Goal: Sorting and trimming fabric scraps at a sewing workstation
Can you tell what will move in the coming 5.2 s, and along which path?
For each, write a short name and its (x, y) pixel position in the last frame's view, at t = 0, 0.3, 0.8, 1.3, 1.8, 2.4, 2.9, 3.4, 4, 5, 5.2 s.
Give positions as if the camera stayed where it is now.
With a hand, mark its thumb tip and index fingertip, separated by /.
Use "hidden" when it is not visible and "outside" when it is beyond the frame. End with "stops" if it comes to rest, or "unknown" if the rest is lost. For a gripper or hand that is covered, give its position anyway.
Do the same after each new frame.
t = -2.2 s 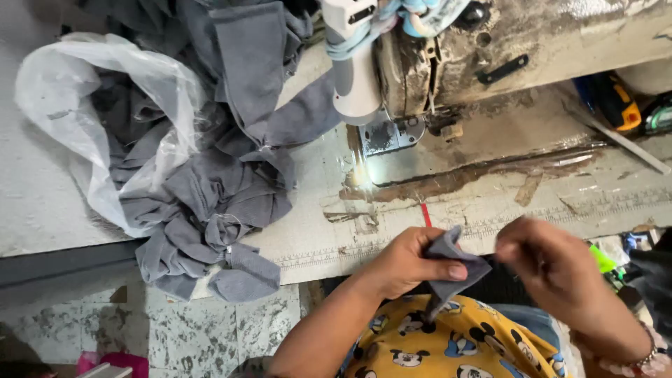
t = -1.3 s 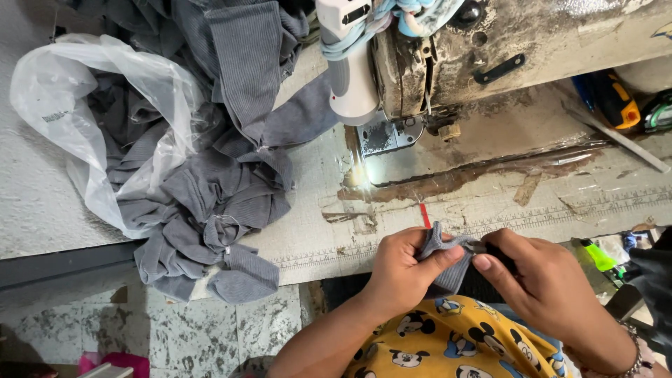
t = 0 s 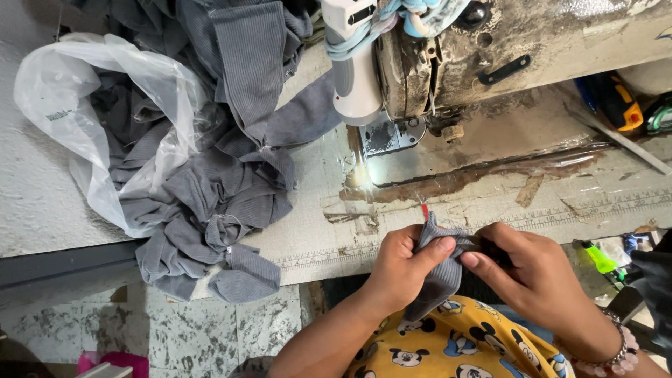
small grey ribbed fabric piece: (439, 269) (443, 269) (445, 273) (455, 258) (462, 251) (459, 244) (460, 235) (450, 242) (451, 244) stops
dark green thread snips: (489, 249) (493, 250) (498, 252) (497, 242) (548, 225) (625, 199) (548, 207) (489, 213) (523, 212) (507, 234) (482, 248)
left hand: (451, 241)/(442, 258) (452, 242)/(436, 260) (460, 254)/(455, 251) (445, 237)/(448, 243) (451, 240)/(450, 250) (447, 226)/(451, 234) (446, 218)/(446, 223) (441, 217)/(443, 216) (445, 218)/(448, 214) (446, 221)/(447, 217) (448, 224)/(448, 216)
right hand: (466, 262)/(483, 256) (516, 237)/(510, 243) (468, 261)/(469, 253) (475, 256)/(496, 228) (504, 242)/(518, 217) (594, 170)/(574, 198) (487, 195)/(490, 199) (471, 224)/(484, 204) (488, 227)/(495, 203) (472, 224)/(475, 210) (466, 221)/(467, 213)

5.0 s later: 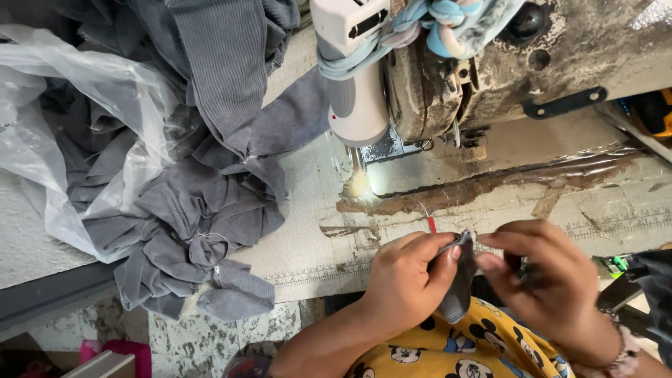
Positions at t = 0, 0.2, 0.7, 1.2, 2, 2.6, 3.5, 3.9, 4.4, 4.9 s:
small grey ribbed fabric piece: (460, 279) (460, 281) (458, 290) (456, 293) (457, 291) (458, 289) (456, 286) (453, 290) stops
dark green thread snips: (525, 273) (494, 283) (505, 250) (496, 249) (499, 249) (536, 259) (545, 282) (494, 254) (496, 251) (515, 274)
left hand: (454, 253)/(455, 244) (456, 256)/(456, 242) (452, 258)/(452, 246) (453, 259)/(454, 246) (454, 259)/(452, 249) (455, 259)/(455, 246) (451, 255)/(450, 250) (448, 255)/(447, 256) (449, 258)/(447, 258) (450, 258)/(448, 263)
right hand: (484, 257)/(488, 241) (476, 250)/(477, 241) (486, 257)/(503, 235) (484, 257)/(496, 237) (486, 257)/(497, 237) (499, 272)/(507, 248) (517, 273)/(508, 284) (478, 262)/(492, 239) (477, 258)/(491, 233) (482, 275)/(488, 256)

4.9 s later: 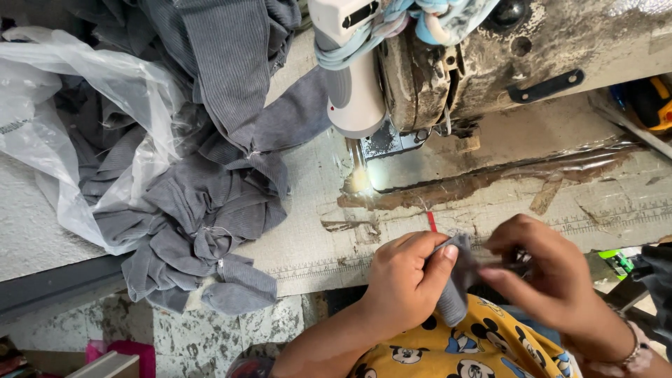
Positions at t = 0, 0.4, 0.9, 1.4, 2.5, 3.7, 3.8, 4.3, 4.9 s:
dark green thread snips: (514, 265) (495, 289) (509, 268) (493, 249) hidden (516, 283) (532, 279) (615, 278) (520, 268)
left hand: (450, 248)/(448, 255) (454, 252)/(448, 261) (460, 251)/(438, 270) (451, 243)/(420, 272) (455, 248)/(426, 277) (461, 249)/(425, 276) (461, 249)/(425, 276) (455, 247)/(430, 278) (456, 244)/(438, 273)
right hand: (482, 266)/(488, 247) (477, 257)/(471, 246) (470, 270)/(471, 263) (475, 258)/(492, 234) (509, 264)/(504, 269) (484, 286)/(490, 266) (493, 290)/(501, 265) (558, 257)/(549, 254) (480, 280)/(480, 248)

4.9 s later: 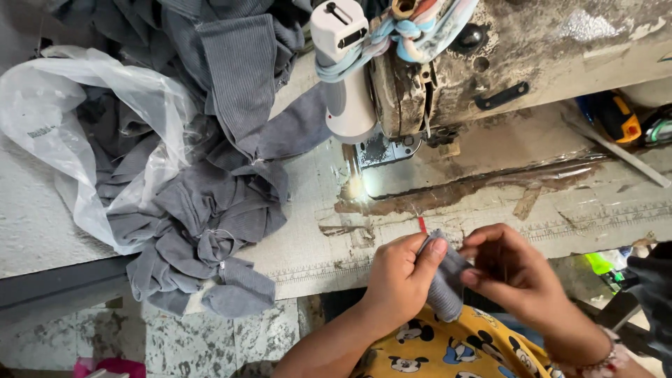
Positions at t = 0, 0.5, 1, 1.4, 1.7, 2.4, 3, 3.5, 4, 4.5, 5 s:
dark green thread snips: (502, 267) (486, 247) (485, 245) (515, 261) (482, 282) (502, 270) (515, 274) (476, 284) (549, 181) (550, 198) (550, 198)
left hand: (442, 242)/(426, 270) (437, 247)/(441, 255) (440, 249)/(444, 252) (443, 250)/(448, 250) (447, 251)/(453, 253) (438, 247)/(441, 257) (440, 248)/(443, 254) (439, 247)/(442, 253) (440, 252)/(439, 260) stops
right hand: (466, 279)/(466, 249) (466, 262)/(479, 236) (468, 256)/(481, 236) (492, 270)/(489, 258) (466, 257)/(461, 247) (462, 270)/(472, 248) (477, 251)/(487, 247) (461, 258)/(464, 250) (564, 181)/(571, 178) (498, 238)/(491, 244) (483, 231)/(470, 238)

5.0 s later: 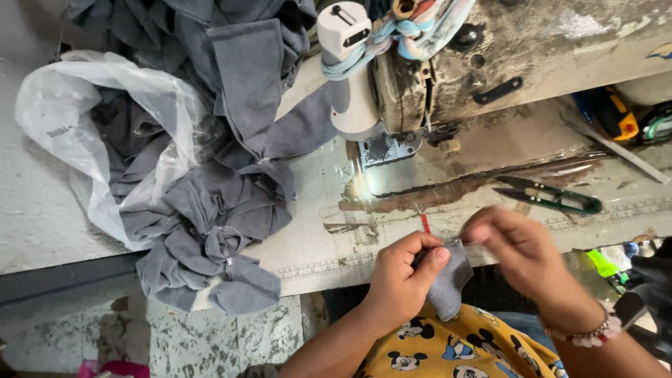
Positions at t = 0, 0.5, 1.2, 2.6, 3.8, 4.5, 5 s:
small grey ribbed fabric piece: (450, 281) (460, 267) (342, 188) (341, 176) (349, 186) (349, 186) (342, 180)
left hand: (445, 252)/(444, 257) (440, 268)/(436, 261) (396, 195)/(389, 198) (399, 179)/(389, 150) (422, 136)/(412, 144) (411, 163)/(406, 159) (398, 174)/(393, 161)
right hand: (482, 228)/(470, 235) (474, 245)/(471, 241) (416, 181)/(421, 154) (414, 188)/(410, 167) (433, 196)/(429, 174) (421, 196)/(422, 174) (419, 195)/(411, 173)

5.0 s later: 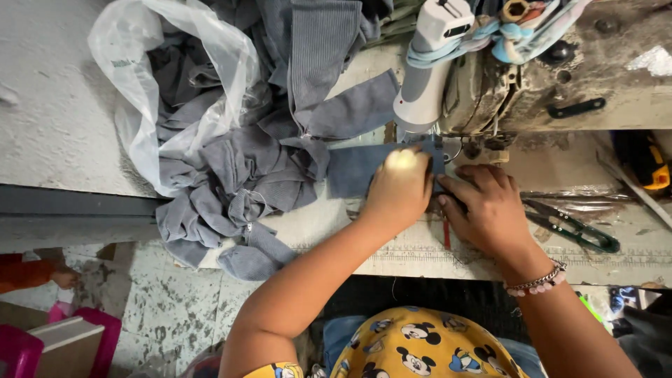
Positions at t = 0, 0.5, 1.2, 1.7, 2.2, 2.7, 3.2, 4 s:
small grey ribbed fabric piece: (378, 168) (388, 168) (385, 168) (383, 167) (381, 164) (380, 151) (376, 138) (376, 135)
left hand: (429, 176)/(427, 162) (428, 183)/(403, 134) (427, 185)/(415, 142) (427, 178)/(428, 143) (427, 177)/(427, 141) (426, 166)/(425, 136) (426, 151)/(418, 136) (427, 152)/(421, 145)
right hand: (444, 199)/(442, 177) (444, 197)/(443, 178) (445, 195)/(443, 176) (444, 197)/(443, 175) (444, 198)/(441, 175) (442, 197)/(439, 169) (441, 192)/(440, 162) (442, 191)/(441, 161)

